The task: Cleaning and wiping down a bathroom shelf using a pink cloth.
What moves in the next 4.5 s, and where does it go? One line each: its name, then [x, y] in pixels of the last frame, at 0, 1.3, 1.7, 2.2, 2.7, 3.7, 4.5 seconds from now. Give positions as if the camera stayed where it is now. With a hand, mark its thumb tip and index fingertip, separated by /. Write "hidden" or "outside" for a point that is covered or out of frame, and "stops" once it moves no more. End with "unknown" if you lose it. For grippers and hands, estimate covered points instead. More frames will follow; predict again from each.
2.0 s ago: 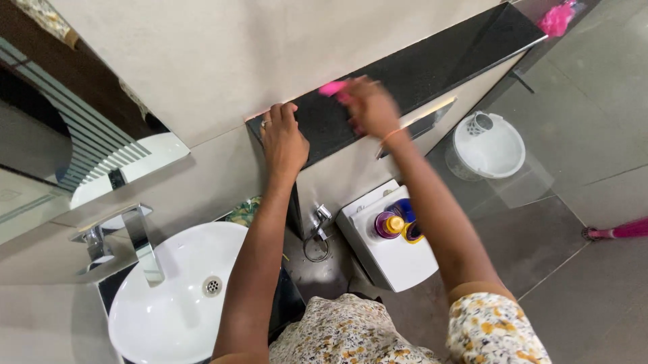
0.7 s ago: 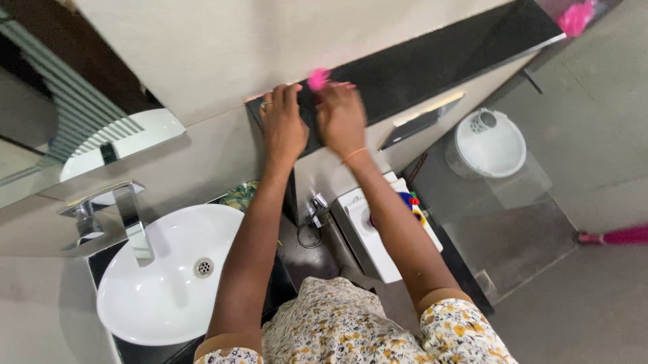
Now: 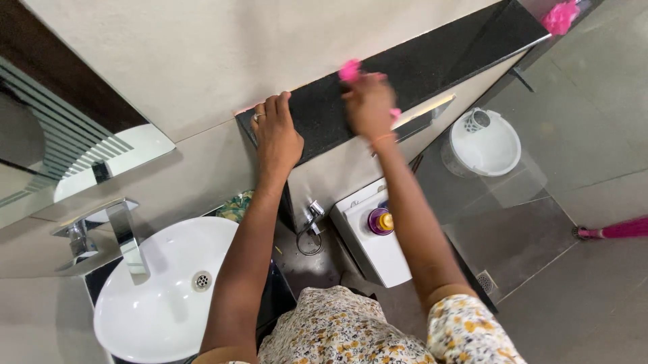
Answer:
pink cloth: [356, 78] [317, 115] [324, 97] [263, 149] [265, 154] [277, 159] [296, 110]
left hand: [288, 125]/[286, 93] [337, 128]/[317, 99] [346, 123]/[340, 99] [272, 156]/[258, 143] [258, 163]/[260, 150] [267, 154]/[273, 153] [297, 126]/[291, 108]
right hand: [350, 96]/[349, 84] [370, 81]/[366, 76] [360, 84]/[358, 78] [364, 88]/[361, 80] [363, 89]/[359, 80] [368, 88]/[365, 79] [371, 90]/[367, 80]

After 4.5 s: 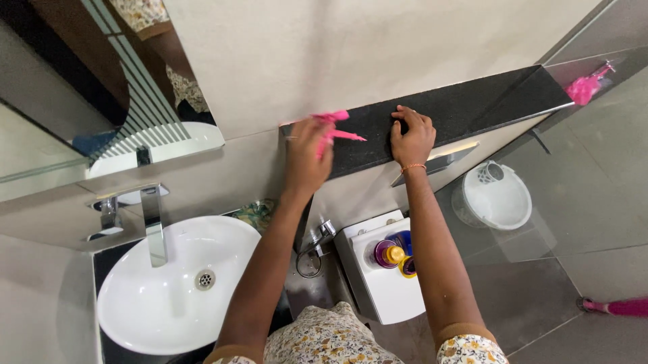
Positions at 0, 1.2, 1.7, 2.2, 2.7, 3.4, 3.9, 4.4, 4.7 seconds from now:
pink cloth: [329, 128] [316, 223] [321, 227] [274, 227] [309, 282] [308, 305] [314, 307] stops
chrome faucet lever: [104, 234] [104, 234] [104, 234] [104, 234] [104, 234] [114, 242] [89, 254] [101, 247] [94, 245]
left hand: [327, 143]/[325, 126] [327, 236]/[319, 220] [330, 241]/[320, 223] [283, 227]/[279, 216] [121, 248]/[89, 238] [126, 236]/[118, 237] [119, 247]/[76, 242] [130, 237]/[113, 224] [156, 258]/[160, 253]

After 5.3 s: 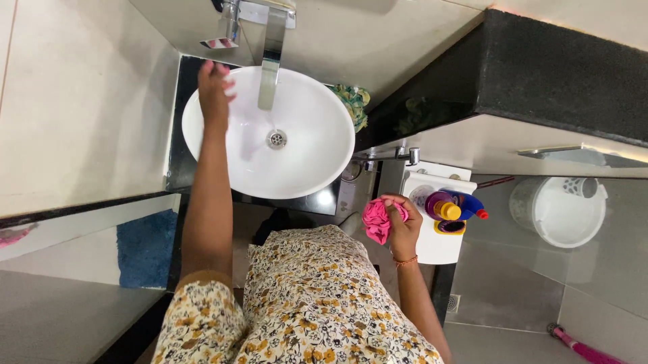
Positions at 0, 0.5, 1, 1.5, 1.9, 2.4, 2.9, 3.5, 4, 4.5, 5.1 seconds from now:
pink cloth: [381, 218] [388, 214] [539, 39] [508, 30] [571, 60] [598, 56] [564, 51] [524, 46] outside [601, 60] outside
left hand: [224, 69]/[218, 62] [207, 56]/[170, 40] [388, 78]/[400, 56] [471, 76]/[512, 30] [490, 67]/[525, 43] [498, 61]/[521, 49] [559, 66]/[584, 59] [550, 61]/[574, 55] [544, 101]/[564, 61] [567, 97]/[585, 62] [602, 132]/outside
right hand: [388, 202]/[384, 199] [399, 197]/[394, 193] [559, 86]/[591, 62] [489, 62]/[527, 23] [552, 74]/[581, 67] [575, 79]/[588, 64] [496, 68]/[506, 50] [493, 68]/[498, 59] outside [575, 77]/[590, 58] outside

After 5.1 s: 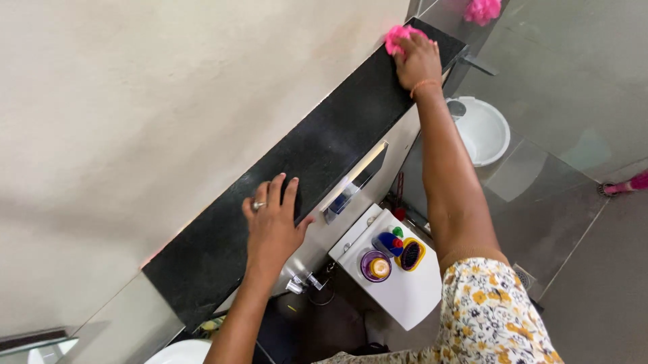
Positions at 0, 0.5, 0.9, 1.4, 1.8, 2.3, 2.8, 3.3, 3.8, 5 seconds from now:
pink cloth: [403, 39] [394, 33] [432, 39] [365, 122] [364, 128] [413, 37] [380, 85] [269, 197] [171, 280] [156, 267]
left hand: [312, 220]/[294, 180] [312, 217]/[290, 182] [309, 216]/[288, 181] [307, 226]/[287, 187] [303, 231]/[288, 192] [301, 232]/[286, 197] [297, 237]/[281, 201] [257, 288]/[218, 258] [157, 316]/[134, 302] [178, 260]/[144, 272]
right hand: [394, 53]/[397, 40] [396, 37]/[402, 29] [416, 43]/[427, 30] [347, 142]/[350, 128] [353, 147]/[351, 136] [404, 49]/[406, 38] [360, 100]/[366, 88] [253, 214]/[255, 200] [166, 307]/[158, 291] [222, 250]/[219, 246]

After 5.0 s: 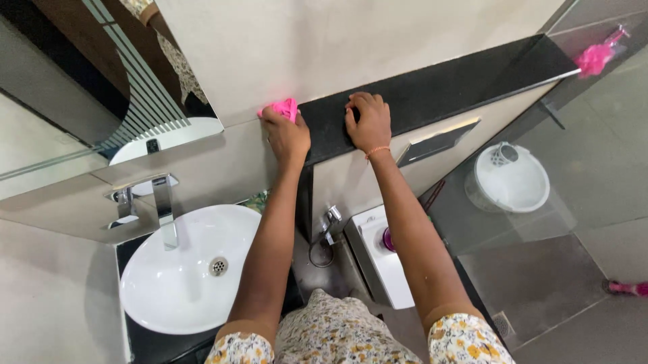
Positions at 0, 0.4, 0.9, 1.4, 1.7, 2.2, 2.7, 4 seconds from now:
pink cloth: [280, 110] [293, 139] [279, 134] [290, 159] [303, 184] [274, 146] [304, 188] [299, 190]
left hand: [297, 113]/[270, 109] [309, 145]/[284, 140] [276, 116]/[275, 125] [295, 142]/[298, 151] [309, 174]/[310, 178] [286, 149]/[270, 133] [309, 198]/[295, 180] [291, 180]/[300, 186]

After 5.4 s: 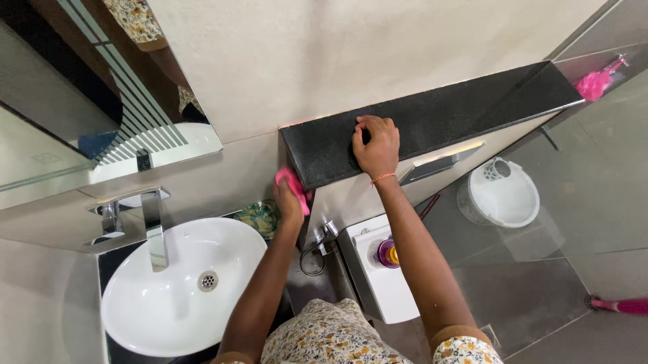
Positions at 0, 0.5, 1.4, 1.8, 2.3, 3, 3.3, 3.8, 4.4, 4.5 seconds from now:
pink cloth: [294, 187] [299, 206] [316, 131] [341, 158] [342, 142] [344, 127] [456, 98] [346, 125] [508, 87] [476, 90]
left hand: [283, 176]/[283, 163] [290, 193]/[291, 186] [327, 156]/[330, 128] [326, 180]/[340, 150] [315, 143]/[317, 114] [311, 150]/[316, 124] [315, 148]/[321, 133] [320, 149]/[316, 118] [338, 152]/[335, 136] [343, 153]/[338, 136]
right hand: [358, 129]/[359, 127] [357, 129]/[358, 127] [360, 130]/[361, 128] [373, 120]/[370, 120] [366, 125]/[369, 123] [355, 144]/[352, 128] [451, 112]/[452, 100] [341, 150]/[337, 127] [501, 101]/[501, 91] [461, 112]/[466, 95]

